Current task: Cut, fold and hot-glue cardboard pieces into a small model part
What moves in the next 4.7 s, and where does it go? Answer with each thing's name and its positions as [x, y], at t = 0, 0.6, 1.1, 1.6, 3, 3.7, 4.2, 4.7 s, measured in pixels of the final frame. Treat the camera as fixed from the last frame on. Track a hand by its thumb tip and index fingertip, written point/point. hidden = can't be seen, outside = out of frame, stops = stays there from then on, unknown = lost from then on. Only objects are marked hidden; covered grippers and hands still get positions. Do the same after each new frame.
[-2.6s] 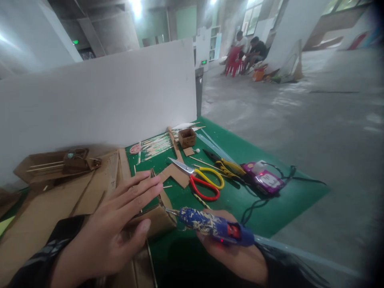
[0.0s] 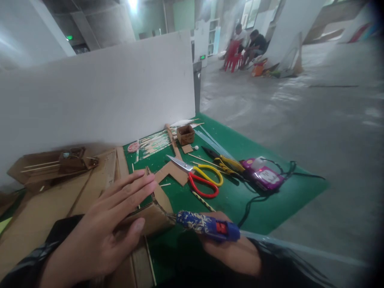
blue hot glue gun: [208, 226] [207, 226] [205, 226] [205, 226] [204, 224] [203, 225] [203, 225] [214, 217]
left hand: [137, 215]/[155, 187] [137, 212]/[155, 185] [136, 213]/[153, 185] [133, 212]/[150, 185] [133, 211]/[151, 184] [134, 211]/[151, 184] [131, 211]/[147, 181] [131, 208]/[148, 180]
right hand: [205, 240]/[200, 239] [205, 241]/[201, 241] [198, 238]/[195, 238] [199, 237]/[199, 236] [195, 231]/[203, 236] [196, 234]/[201, 237] [199, 236]/[199, 236] unknown

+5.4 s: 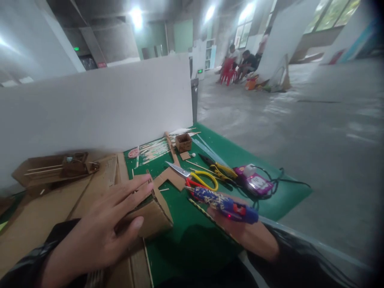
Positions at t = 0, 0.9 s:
blue hot glue gun: [225, 206] [212, 197]
long cardboard box model part: [149, 214] [136, 222]
left hand: [138, 214]/[154, 187] [198, 239]/[209, 221]

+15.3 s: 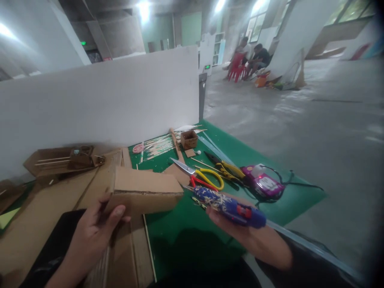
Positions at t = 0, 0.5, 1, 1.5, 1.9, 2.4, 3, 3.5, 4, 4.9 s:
blue hot glue gun: hidden [211, 209] [215, 211] [212, 213] [210, 215] [208, 217] [205, 217] [203, 218] [200, 220] [195, 223]
long cardboard box model part: [145, 190] [146, 209] stops
left hand: [124, 202]/[119, 197] [134, 223]/[128, 217] [135, 226]/[135, 229] [134, 233]/[138, 238] [133, 232]/[138, 236] [134, 235]/[138, 236] [133, 231]/[138, 235] [135, 233]/[137, 235] [134, 232]/[134, 233] [134, 232]/[138, 233]

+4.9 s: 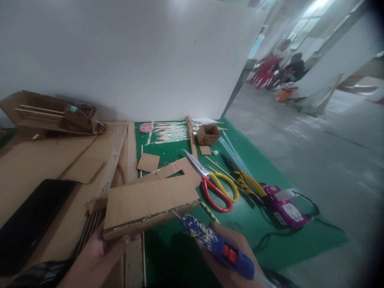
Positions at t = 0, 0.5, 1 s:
blue hot glue gun: [217, 246] [213, 247] [208, 248]
right hand: [208, 240]/[214, 256] [204, 242]/[205, 254] [200, 243]/[200, 256]

